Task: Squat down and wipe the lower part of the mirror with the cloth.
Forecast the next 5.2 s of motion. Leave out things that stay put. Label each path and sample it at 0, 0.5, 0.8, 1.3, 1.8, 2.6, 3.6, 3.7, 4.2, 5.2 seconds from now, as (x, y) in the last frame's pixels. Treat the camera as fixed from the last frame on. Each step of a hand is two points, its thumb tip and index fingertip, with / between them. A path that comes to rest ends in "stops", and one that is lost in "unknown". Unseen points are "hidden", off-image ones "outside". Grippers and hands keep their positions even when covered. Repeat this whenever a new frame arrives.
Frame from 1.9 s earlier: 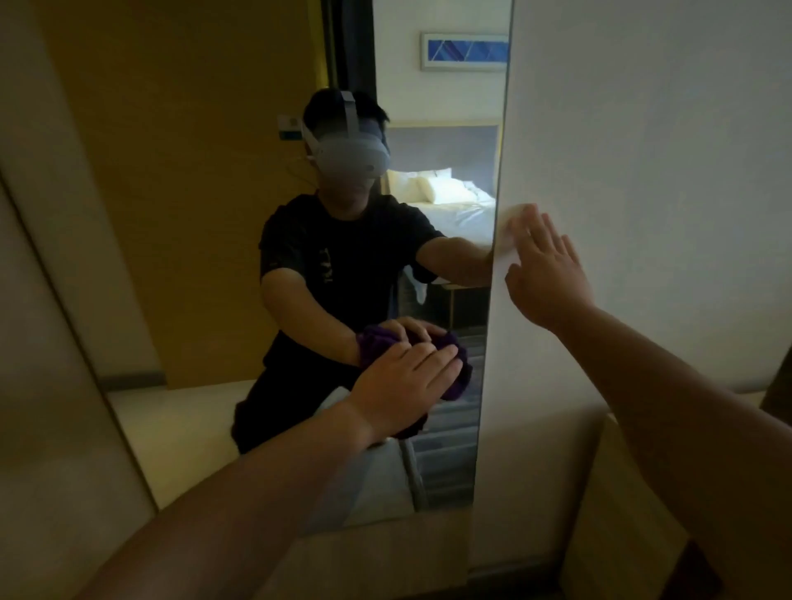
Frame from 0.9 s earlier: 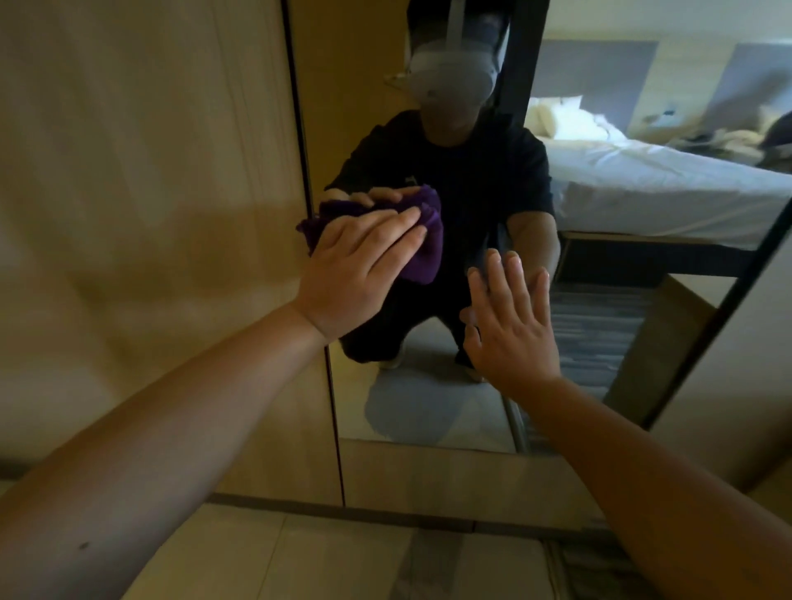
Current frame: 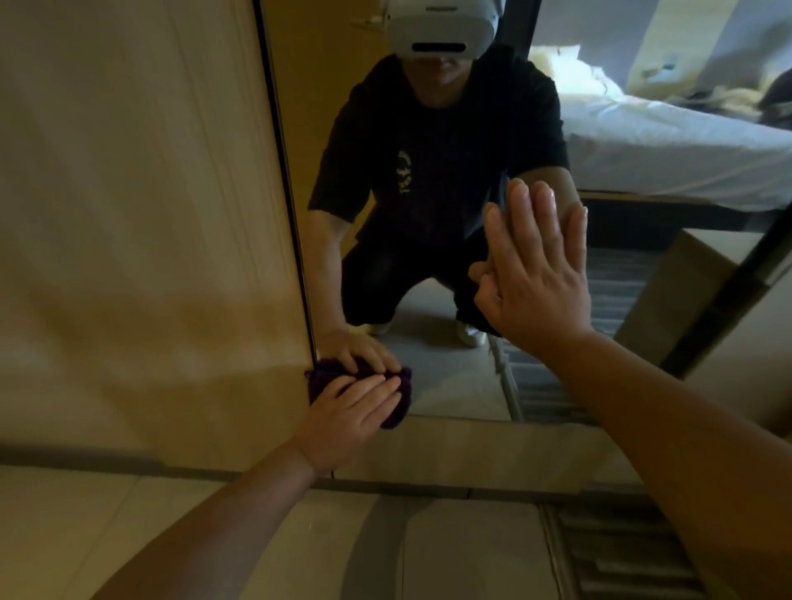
purple cloth: (361, 395) (471, 196) (448, 312) (425, 392) (543, 199) (489, 396) (622, 290) (595, 337) (580, 347) (615, 391)
left hand: (375, 400)/(395, 385) (497, 205)/(530, 169) (464, 321)/(496, 295) (434, 400)/(463, 382) (571, 214)/(601, 184) (499, 402)/(529, 390) (643, 313)/(686, 284) (610, 355)/(651, 333) (600, 359)/(627, 344) (623, 409)/(655, 392)
right hand: (491, 263)/(499, 198) (567, 270)/(580, 207) (567, 262)/(581, 208) (573, 261)/(584, 205) (625, 278)/(647, 217) (631, 269)/(650, 215) (723, 277)/(747, 228) (725, 282)/(742, 229) (739, 293)/(745, 228) outside

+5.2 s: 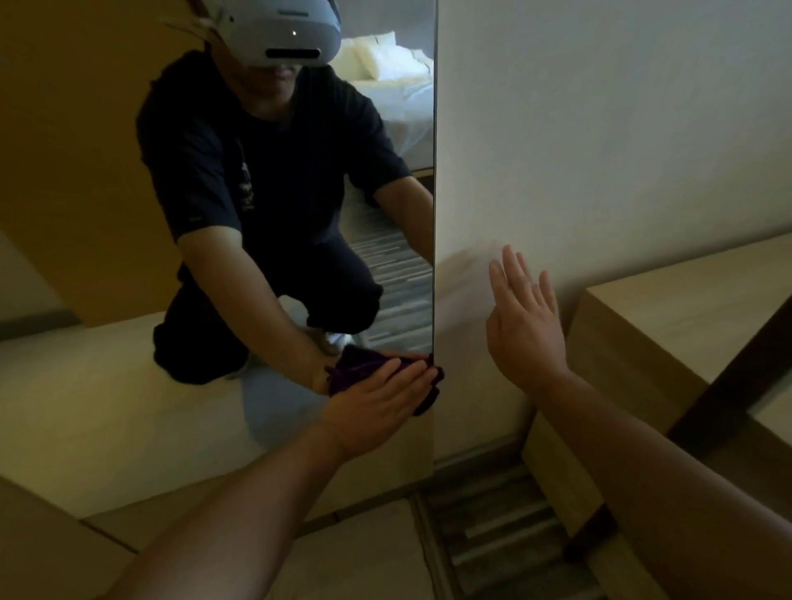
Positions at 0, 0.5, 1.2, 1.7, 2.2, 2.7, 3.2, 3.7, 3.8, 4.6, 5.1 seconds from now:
purple cloth: (386, 384) (231, 353) (61, 477) (147, 514) (133, 384) (226, 480) (258, 386) (321, 438) (319, 439) (399, 414) (315, 446)
left hand: (396, 399)/(422, 371) (254, 354)/(280, 324) (81, 479)/(108, 446) (165, 523)/(188, 491) (162, 386)/(175, 358) (241, 492)/(266, 465) (279, 389)/(299, 361) (329, 452)/(360, 431) (328, 455)/(359, 437) (405, 440)/(432, 415) (319, 469)/(350, 450)
right hand: (499, 307)/(495, 262) (376, 331)/(367, 277) (220, 439)/(191, 394) (229, 436)/(188, 396) (284, 363)/(253, 307) (289, 354)/(261, 307) (371, 344)/(356, 295) (374, 334)/(355, 296) (378, 334)/(358, 294) (426, 314)/(394, 285) (422, 317)/(392, 283)

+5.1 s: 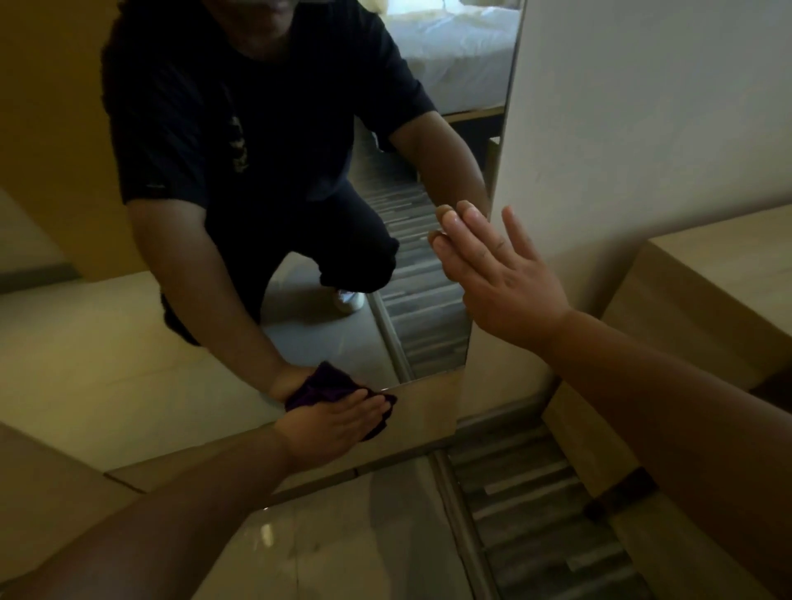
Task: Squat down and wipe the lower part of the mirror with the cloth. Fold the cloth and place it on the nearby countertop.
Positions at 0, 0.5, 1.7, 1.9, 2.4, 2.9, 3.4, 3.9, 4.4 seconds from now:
purple cloth: (343, 405) (180, 385) (174, 412) (123, 423) hidden hidden hidden hidden outside
left hand: (347, 428)/(378, 410) (193, 403)/(234, 364) (184, 437)/(205, 379) (131, 371)/(161, 312) unknown
right hand: (471, 269)/(442, 227) (462, 297)/(444, 230) (337, 301)/(305, 217) (309, 296)/(285, 210) unknown

